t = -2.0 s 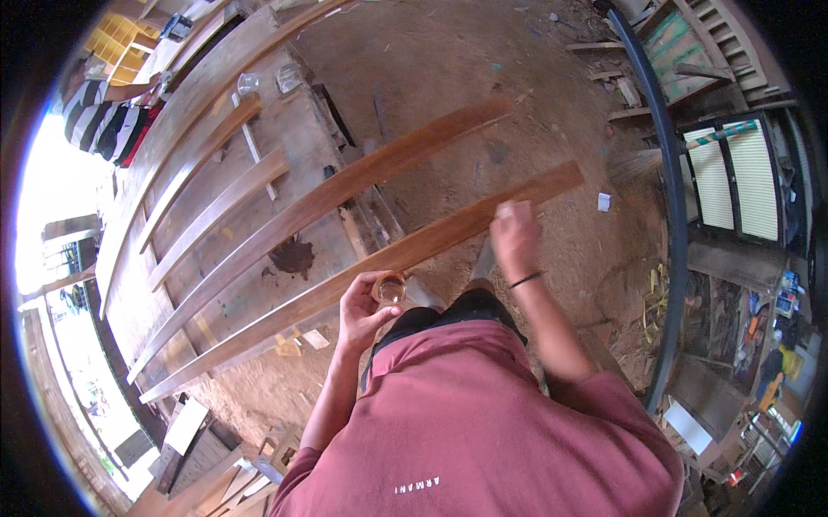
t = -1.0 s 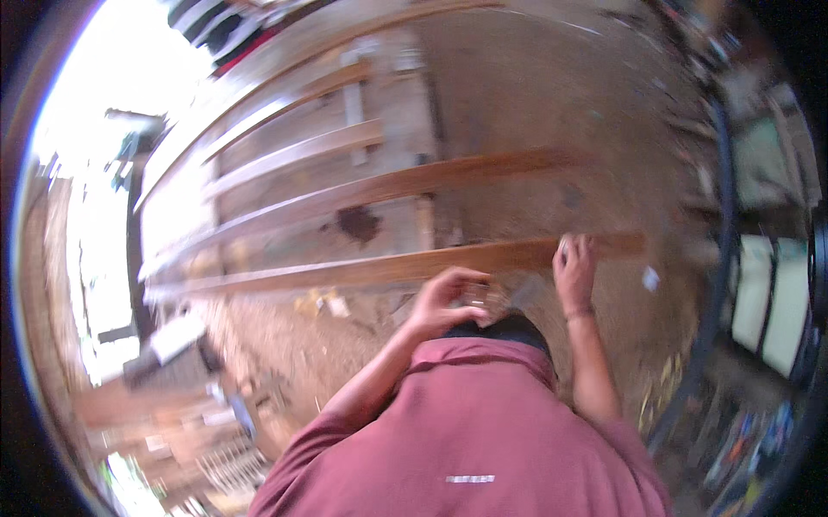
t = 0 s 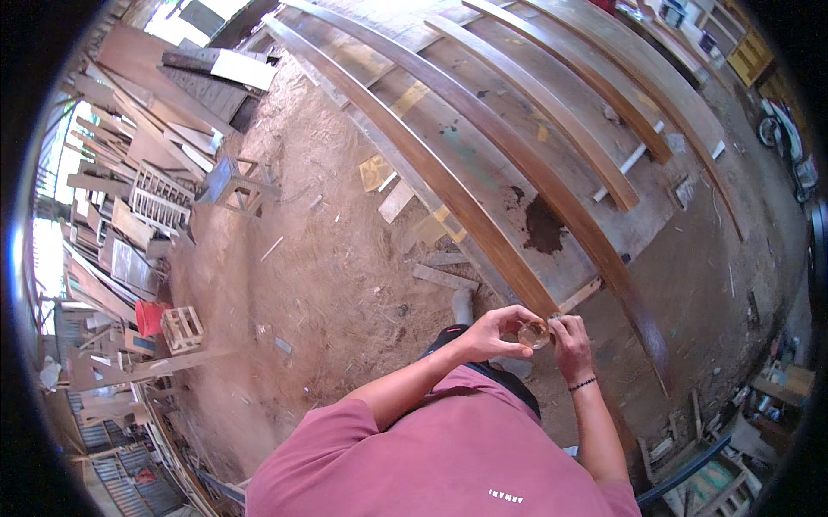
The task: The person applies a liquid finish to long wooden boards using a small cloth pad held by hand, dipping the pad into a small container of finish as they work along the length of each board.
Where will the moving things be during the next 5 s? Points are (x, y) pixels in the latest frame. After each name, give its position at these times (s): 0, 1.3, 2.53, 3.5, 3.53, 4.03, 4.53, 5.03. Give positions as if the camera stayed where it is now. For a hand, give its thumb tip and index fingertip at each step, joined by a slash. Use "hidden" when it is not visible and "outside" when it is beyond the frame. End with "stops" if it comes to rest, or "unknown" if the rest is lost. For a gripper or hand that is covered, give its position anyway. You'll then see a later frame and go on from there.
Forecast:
small clear cup of finish: (533, 335) (412, 262) (458, 314) (383, 229) (383, 230) (371, 218) (366, 216) (364, 215)
small stained cloth pad: (552, 330) (460, 173) (533, 301) (427, 144) (437, 152) (421, 140) (407, 130) (431, 169)
left hand: (527, 355)/(538, 323) (417, 279)/(415, 251) (464, 333)/(460, 302) (388, 244)/(387, 220) (387, 244)/(386, 220) (375, 231)/(374, 209) (368, 227)/(370, 207) (366, 226)/(367, 207)
right hand: (555, 332)/(552, 322) (469, 169)/(467, 164) (536, 307)/(533, 300) (432, 146)/(434, 140) (441, 152)/(444, 146) (430, 172)/(430, 165) (410, 127)/(411, 122) (432, 172)/(432, 164)

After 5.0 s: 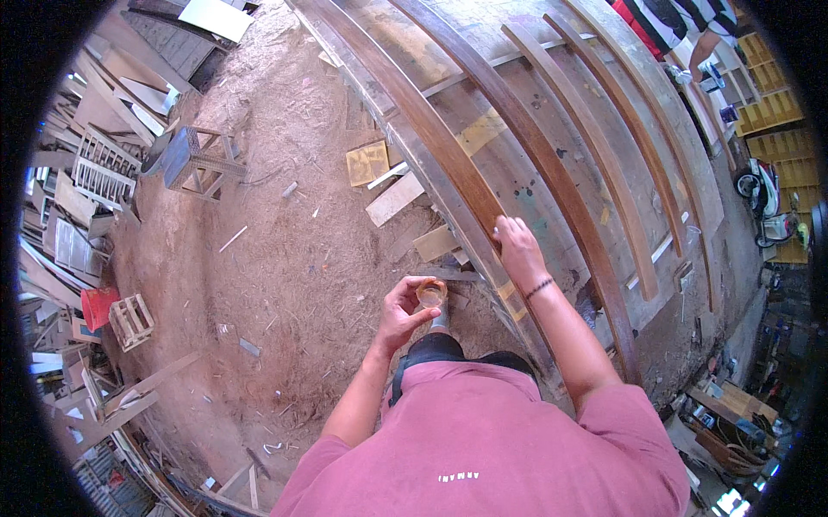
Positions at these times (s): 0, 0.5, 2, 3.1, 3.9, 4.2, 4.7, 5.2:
small clear cup of finish: (432, 293) (423, 294) (417, 287) (392, 298) (415, 290) (437, 284) (518, 318) (576, 382)
small stained cloth pad: (497, 233) (478, 181) (446, 131) (459, 143) (470, 171) (443, 142) (597, 335) (601, 446)
left hand: (440, 312)/(433, 280) (432, 312)/(423, 279) (427, 306)/(417, 275) (404, 313)/(391, 288) (425, 306)/(416, 277) (444, 301)/(439, 270) (517, 337)/(521, 304) (572, 397)/(582, 371)
right hand: (497, 235)/(500, 227) (480, 181)/(489, 179) (452, 132)/(458, 127) (459, 145)/(472, 139) (468, 173)/(477, 166) (445, 147)/(457, 140) (593, 340)/(602, 338) (597, 447)/(604, 446)

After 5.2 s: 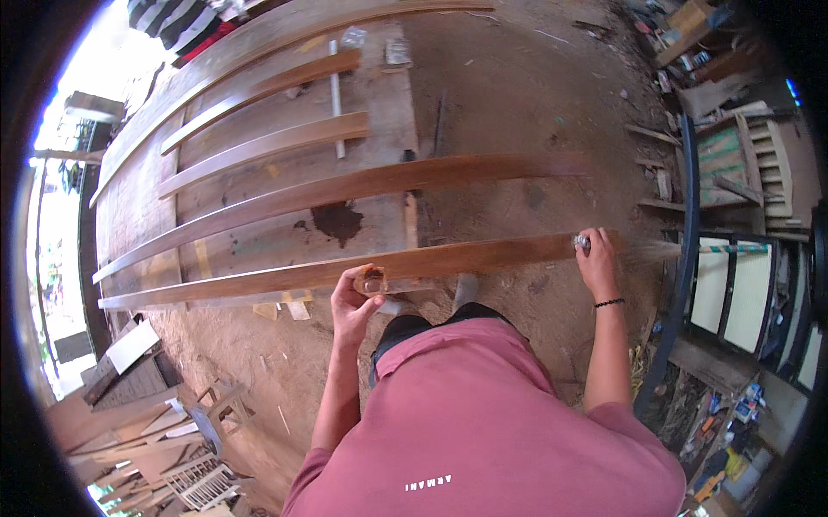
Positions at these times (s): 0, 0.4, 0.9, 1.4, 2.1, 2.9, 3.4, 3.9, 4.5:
small clear cup of finish: (371, 282) (407, 284) (416, 291) (418, 290) (369, 284) (391, 268) (567, 286) (617, 265) (633, 225)
small stained cloth pad: (582, 242) (584, 247) (551, 244) (501, 262) (497, 251) (495, 274) (623, 291) (650, 301) (667, 232)
left hand: (384, 296)/(368, 267) (421, 300)/(404, 268) (430, 306)/(412, 273) (428, 308)/(413, 275) (378, 299)/(364, 267) (399, 283)/(388, 253) (567, 304)/(569, 272) (618, 283)/(621, 258) (640, 241)/(637, 217)
right hand: (579, 248)/(585, 237) (583, 250)/(588, 243) (550, 247)/(555, 242) (502, 267)/(505, 259) (498, 254)/(502, 243) (495, 280)/(500, 268) (624, 296)/(628, 288) (653, 306)/(656, 302) (671, 237)/(673, 232)

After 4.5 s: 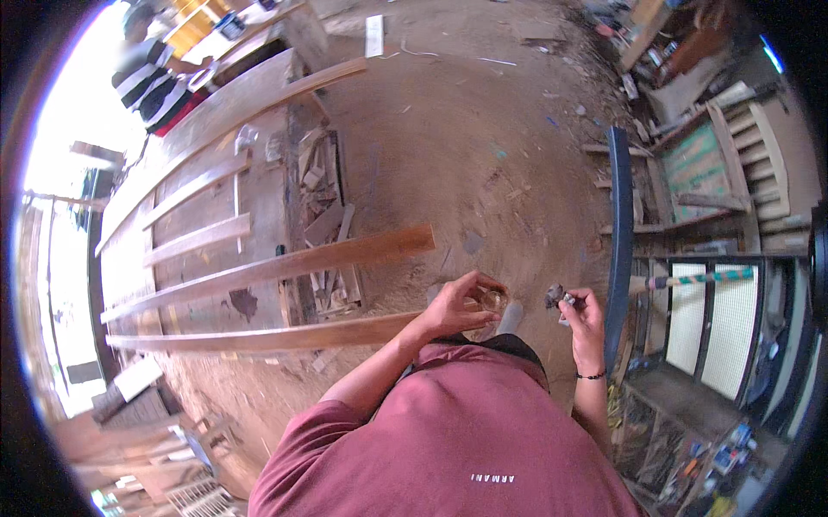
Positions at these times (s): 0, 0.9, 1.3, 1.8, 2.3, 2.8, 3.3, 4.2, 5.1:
small clear cup of finish: (489, 300) (428, 298) (419, 288) (407, 301) (423, 267) (416, 205) (429, 115) (375, 56) outside
small stained cloth pad: (558, 297) (513, 255) (461, 244) (444, 240) (493, 196) (523, 176) (484, 97) (468, 26) outside
left hand: (497, 319)/(498, 289) (444, 306)/(423, 287) (435, 292)/(414, 275) (426, 301)/(401, 293) (441, 266)/(414, 261) (434, 201)/(406, 201) (442, 113)/(421, 109) (385, 53)/(369, 56) outside
right hand: (562, 304)/(568, 295) (516, 256)/(514, 249) (466, 245)/(466, 238) (447, 237)/(446, 235) (495, 193)/(496, 193) (521, 174)/(524, 170) (489, 92)/(487, 93) (474, 22)/(472, 22) outside

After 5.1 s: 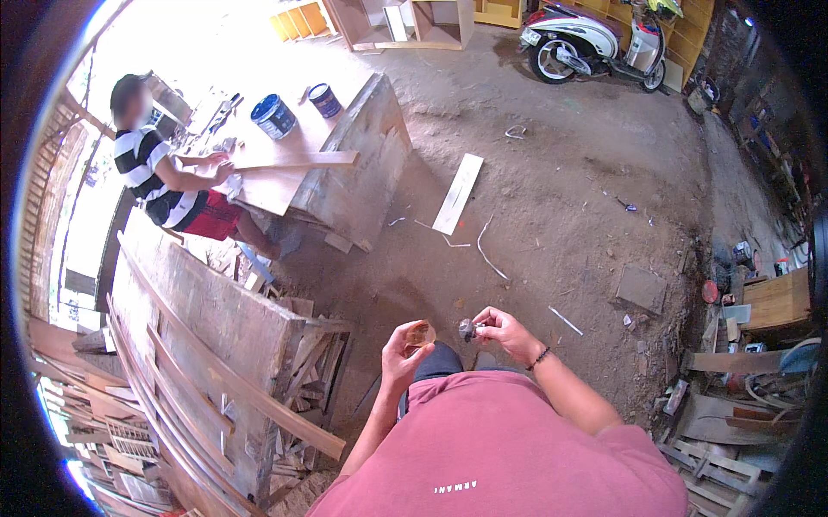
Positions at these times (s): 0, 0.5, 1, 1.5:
small clear cup of finish: (419, 336) (432, 188) (416, 132) (374, 99)
small stained cloth pad: (468, 330) (495, 230) (474, 160) (433, 93)
left hand: (433, 345)/(419, 322) (438, 201)/(431, 178) (424, 139)/(418, 127) (384, 102)/(376, 93)
right hand: (477, 331)/(474, 324) (503, 231)/(503, 227) (481, 158)/(482, 159) (436, 92)/(438, 94)

